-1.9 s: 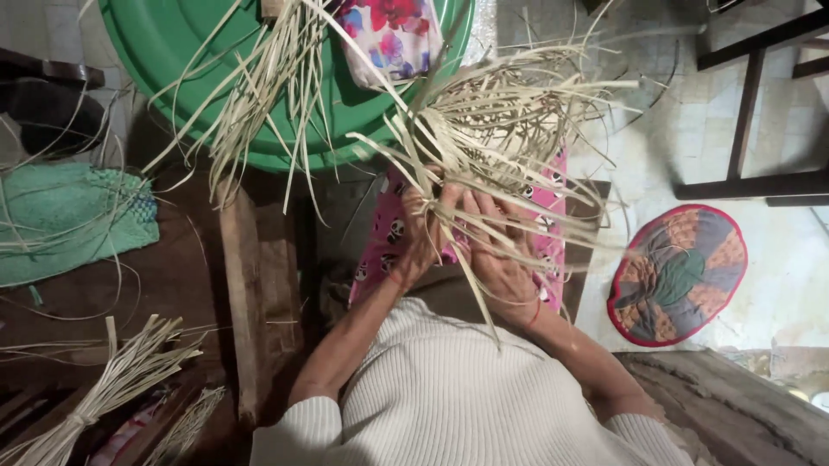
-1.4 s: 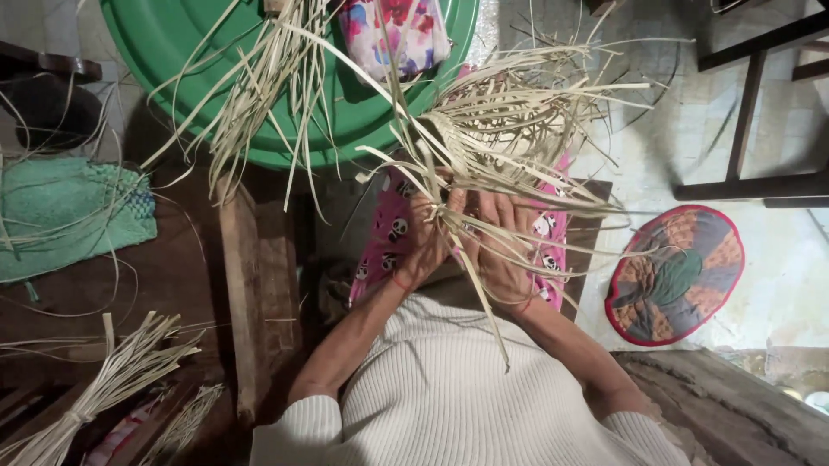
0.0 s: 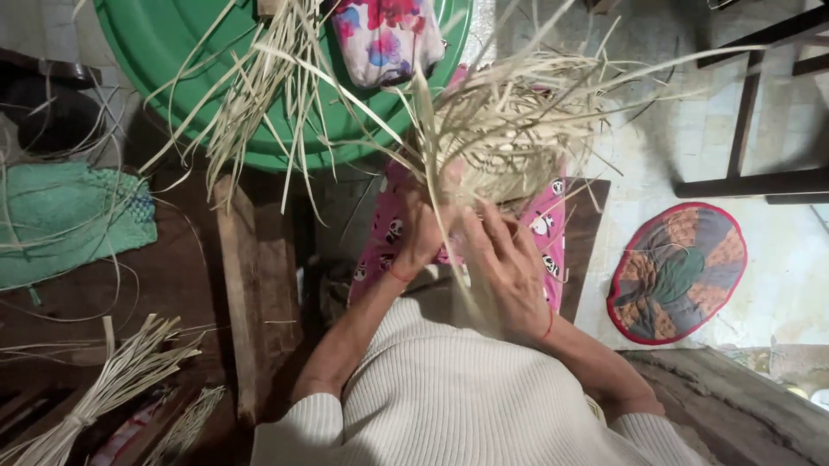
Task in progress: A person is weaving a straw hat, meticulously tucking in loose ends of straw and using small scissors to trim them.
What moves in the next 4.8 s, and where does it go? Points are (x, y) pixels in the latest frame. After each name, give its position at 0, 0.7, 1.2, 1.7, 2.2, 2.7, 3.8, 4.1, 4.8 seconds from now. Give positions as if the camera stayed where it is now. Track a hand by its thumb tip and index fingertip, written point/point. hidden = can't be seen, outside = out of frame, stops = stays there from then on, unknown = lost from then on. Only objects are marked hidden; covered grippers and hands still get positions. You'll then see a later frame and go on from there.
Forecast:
partly woven straw hat: (500, 145) (505, 155) (500, 161) (507, 166) (491, 173) (508, 171) (497, 194) (499, 197) (497, 208)
left hand: (466, 195)/(458, 190) (441, 195)/(441, 200) (422, 185)/(435, 184) (451, 206)/(451, 206) (433, 243)/(434, 220) (447, 215)/(451, 208) (424, 235)/(421, 241) (453, 216)/(449, 218) (454, 227)/(446, 219)
right hand: (474, 250)/(464, 218) (457, 232)/(472, 187) (464, 180)/(469, 189) (472, 205)/(485, 158) (440, 188)/(430, 181) (481, 203)/(488, 198) (493, 195)/(460, 182) (441, 208)/(444, 181) (400, 86)/(411, 73)

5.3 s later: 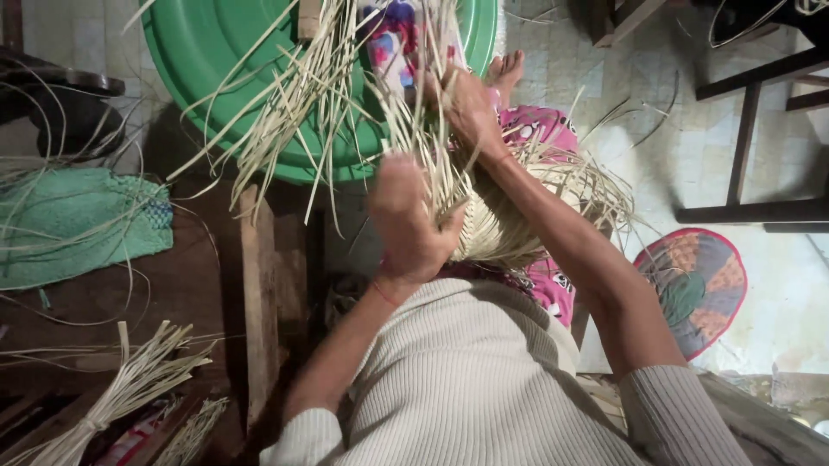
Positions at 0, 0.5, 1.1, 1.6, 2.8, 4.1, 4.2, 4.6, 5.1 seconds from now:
partly woven straw hat: (516, 220) (509, 215) (504, 223) (513, 230) (530, 265) (569, 246) (571, 243) (563, 232) (528, 222)
left hand: (472, 191)/(430, 169) (473, 177)/(467, 163) (454, 181)/(458, 164) (474, 212)/(464, 168) (516, 191)/(514, 159) (512, 169)/(486, 191) (514, 171)/(478, 193) (461, 251)/(449, 242) (250, 265)/(203, 278)
right hand: (436, 74)/(437, 80) (468, 64)/(452, 92) (505, 215)/(506, 189) (488, 206)/(496, 208) (521, 236)/(522, 206) (585, 237)/(581, 215) (585, 233)/(580, 211) (566, 182)/(561, 185) (513, 149)/(515, 165)

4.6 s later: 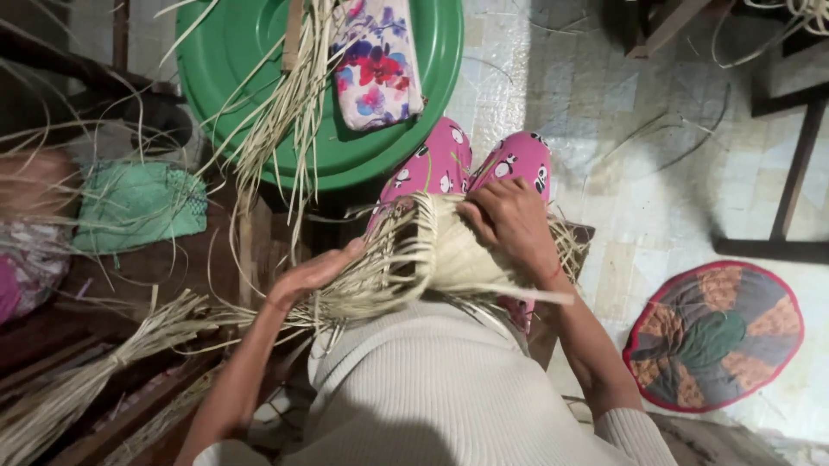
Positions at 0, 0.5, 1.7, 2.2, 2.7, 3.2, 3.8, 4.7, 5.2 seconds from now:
partly woven straw hat: (464, 251) (454, 239) (422, 205) (382, 204) (404, 210) (411, 215) (403, 217) (413, 224) (418, 217)
left hand: (354, 258)/(376, 250) (205, 252)/(175, 258) (393, 220)/(373, 195) (359, 191)/(376, 206) (375, 200)/(399, 221) (377, 200)/(405, 226) (372, 203)/(403, 233) (398, 248)/(400, 251) (408, 251)/(413, 256)
right hand: (461, 207)/(469, 208) (439, 172)/(448, 186) (410, 261)/(425, 276) (411, 245)/(393, 224) (403, 244)/(409, 240) (432, 231)/(437, 215) (400, 248)/(406, 243) (405, 238)/(410, 243) (422, 233)/(429, 234)

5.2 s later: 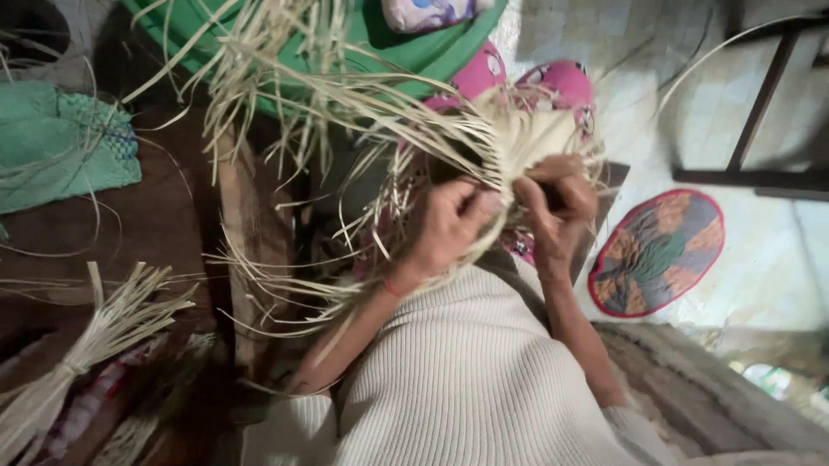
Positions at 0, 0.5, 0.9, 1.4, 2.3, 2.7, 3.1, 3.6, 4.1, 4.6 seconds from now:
partly woven straw hat: (512, 153) (512, 160) (502, 153) (521, 152) (534, 157) (515, 157) stops
left hand: (498, 196)/(497, 202) (538, 258)/(534, 214) (516, 191)/(505, 198) (516, 179)/(509, 200) (494, 193)/(474, 234) (485, 193)/(461, 236) (487, 196)/(460, 232) (489, 200)/(458, 242) (481, 206)/(466, 234) (513, 179)/(498, 204)
right hand: (520, 173)/(528, 175) (585, 166)/(588, 177) (528, 176)/(534, 184) (515, 178)/(522, 178) (534, 194)/(536, 195) (508, 191)/(507, 195) (509, 177)/(511, 179) (519, 182)/(526, 185) (509, 188)/(510, 188) (518, 185)/(520, 182)

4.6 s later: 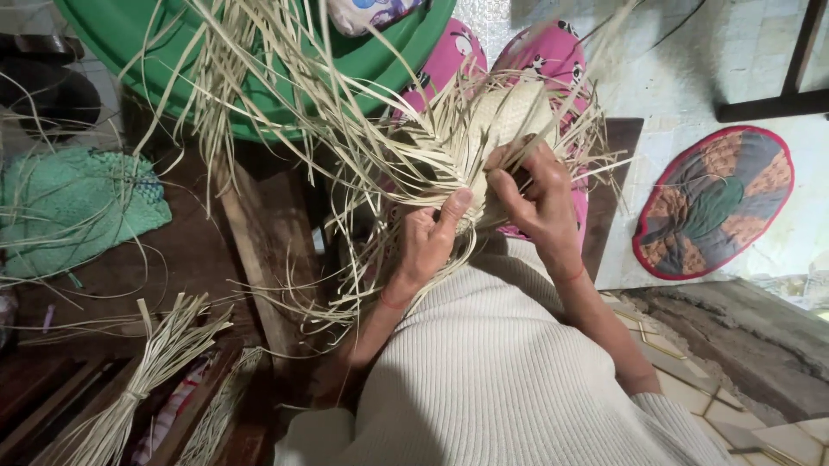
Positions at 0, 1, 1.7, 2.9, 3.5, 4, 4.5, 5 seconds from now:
left hand: (479, 169)/(477, 194) (484, 183)/(483, 215) (487, 198)/(472, 195) (499, 194)/(489, 218) (484, 196)/(476, 226) (469, 212)/(453, 198) (451, 204)/(465, 181) (480, 193)/(473, 169)
right hand: (489, 173)/(493, 168) (509, 167)/(513, 168) (502, 165)/(501, 164) (502, 191)/(512, 196) (482, 185)/(488, 183) (486, 186)/(493, 182) (506, 176)/(512, 173) (536, 190)/(519, 186)

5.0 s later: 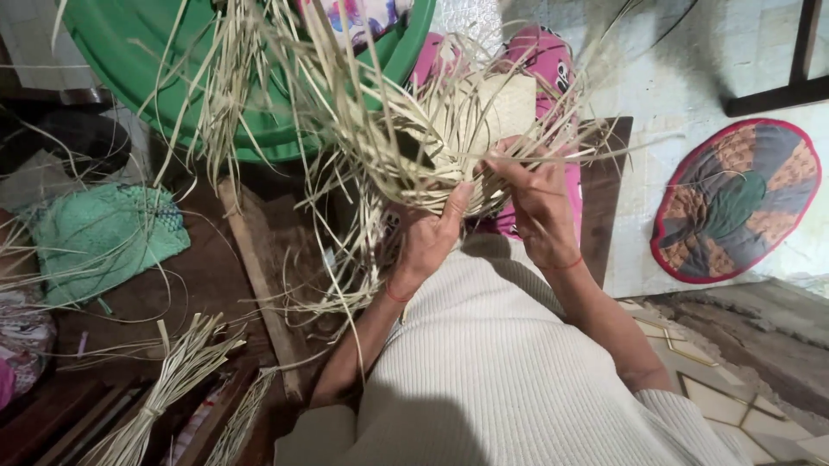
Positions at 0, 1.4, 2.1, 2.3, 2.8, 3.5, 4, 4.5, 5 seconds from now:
partly woven straw hat: (469, 137) (489, 121) (472, 116) (470, 114) (471, 113) (472, 119) (463, 110) (469, 116) (473, 118)
left hand: (465, 196)/(459, 175) (490, 167)/(462, 162) (476, 178)/(460, 167) (475, 181)/(461, 171) (471, 189)/(463, 184) (468, 198)/(464, 178) (453, 160)/(441, 145) (454, 159)/(466, 160) (470, 166)/(451, 149)
right hand: (509, 185)/(492, 183) (476, 168)/(476, 169) (483, 142)/(493, 141) (484, 151)/(480, 147) (471, 164)/(471, 149) (488, 143)/(487, 137) (472, 148)/(471, 137) (478, 159)/(483, 158) (479, 137)/(484, 135)

